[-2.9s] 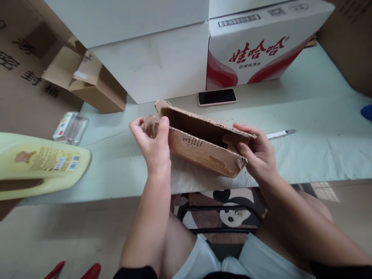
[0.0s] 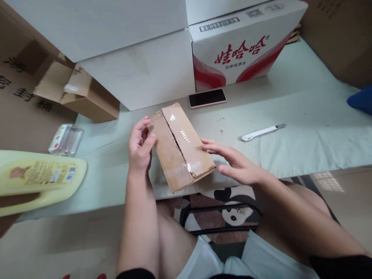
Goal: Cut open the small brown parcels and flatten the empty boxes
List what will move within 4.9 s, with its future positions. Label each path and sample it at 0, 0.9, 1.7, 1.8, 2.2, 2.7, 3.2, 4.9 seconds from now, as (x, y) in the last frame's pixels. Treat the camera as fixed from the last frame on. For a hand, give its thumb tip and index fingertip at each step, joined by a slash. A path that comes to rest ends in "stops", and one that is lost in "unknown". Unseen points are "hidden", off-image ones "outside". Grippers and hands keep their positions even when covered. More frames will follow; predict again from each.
small brown cardboard box: (180, 147) (182, 147) (188, 138) (188, 139) (188, 138) (188, 138) (188, 138) (180, 134)
white utility knife: (262, 133) (245, 127) (223, 161) (220, 165) (208, 185) (208, 174) (217, 178) (247, 153)
left hand: (152, 134)/(148, 122) (154, 132)/(152, 126) (155, 134)/(155, 128) (156, 134)/(155, 127) (156, 133)/(155, 128) (155, 134)/(155, 127) (156, 134)/(155, 128) (147, 132)/(151, 129)
right hand: (213, 169)/(200, 150) (243, 128)/(239, 125) unknown

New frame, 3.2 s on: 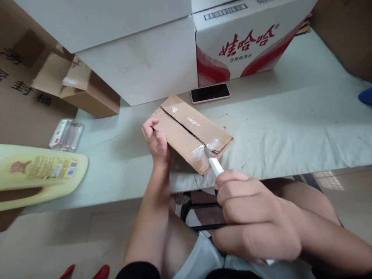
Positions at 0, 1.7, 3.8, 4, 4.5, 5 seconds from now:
small brown cardboard box: (190, 134) (181, 130) (335, 89) outside hidden hidden
white utility knife: (221, 174) (252, 145) stops
left hand: (157, 130)/(156, 123) (148, 127)/(152, 124) (141, 129)/(150, 130) (143, 130)/(150, 130) (130, 130)/(138, 132) (66, 166)/(71, 172)
right hand: (240, 243)/(211, 237) (217, 152)/(213, 144) (358, 134)/(358, 136) outside (248, 105)/(244, 107) (103, 146)/(87, 135)

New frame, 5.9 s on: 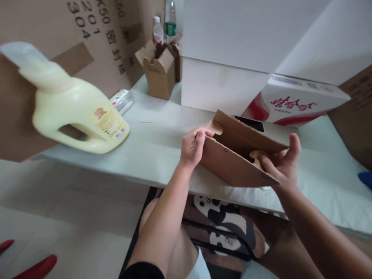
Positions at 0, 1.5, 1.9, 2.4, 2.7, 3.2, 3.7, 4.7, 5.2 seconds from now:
small brown cardboard box: (241, 153) (274, 137) (247, 146) (233, 143) (239, 143) (242, 144) (246, 140) (242, 139) (235, 145)
white utility knife: (269, 179) (269, 179) (269, 179) (269, 179) (263, 161) (267, 157) (304, 177) (267, 162) (257, 158)
right hand: (261, 155)/(288, 131) (292, 163)/(286, 148) (292, 165)/(271, 160) (269, 164)/(267, 168) (264, 165)/(258, 163) (277, 163)/(277, 162) (315, 186)/(319, 182) unknown

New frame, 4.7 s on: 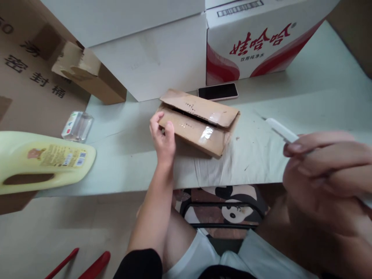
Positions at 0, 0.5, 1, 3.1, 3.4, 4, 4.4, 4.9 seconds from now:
small brown cardboard box: (199, 122) (192, 132) (195, 131) outside hidden hidden hidden hidden
small brown cardboard box: (93, 74) (93, 74) (93, 74) (93, 74) (93, 74) (93, 74) (98, 83) (147, 151)
left hand: (168, 122)/(162, 115) (165, 125)/(166, 127) (147, 124)/(162, 123) (143, 128)/(150, 130) (129, 129)/(135, 132) (80, 158)/(81, 160) (86, 156)/(86, 159) (71, 154)/(80, 148)

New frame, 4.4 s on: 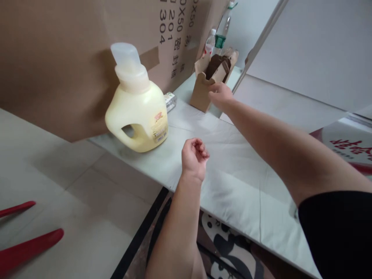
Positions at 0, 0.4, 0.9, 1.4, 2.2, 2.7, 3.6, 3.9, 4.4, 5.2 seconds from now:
small brown cardboard box: (206, 85) (237, 168) (270, 196) (302, 216) (320, 208) (313, 215) (309, 214) (298, 204) (304, 174) (274, 190)
left hand: (196, 140)/(198, 144) (200, 135)/(211, 134) (260, 158)/(275, 165) (307, 195)/(309, 191) (342, 211)/(318, 200) (345, 217)/(323, 191) (318, 201)/(316, 194) (303, 188)/(299, 182) (290, 196)/(286, 204) (314, 183)/(307, 176)
right hand: (211, 94)/(206, 91) (327, 214)/(314, 220) outside outside outside outside outside outside outside (346, 222)/(326, 207)

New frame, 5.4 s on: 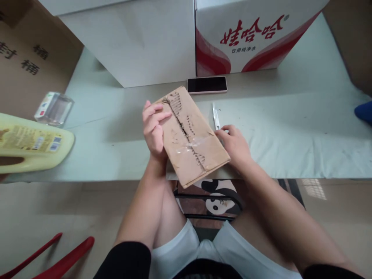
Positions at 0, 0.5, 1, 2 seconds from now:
small brown cardboard box: (191, 137) (196, 122) (196, 120) (198, 123)
white utility knife: (216, 119) (235, 141) (241, 137) (261, 164)
left hand: (156, 123)/(168, 115) (166, 122)/(171, 110) (165, 123)/(170, 111) (166, 125)/(172, 111)
right hand: (214, 139)/(214, 136) (238, 135)/(236, 136) (232, 136)/(232, 134) (267, 173)/(266, 169)

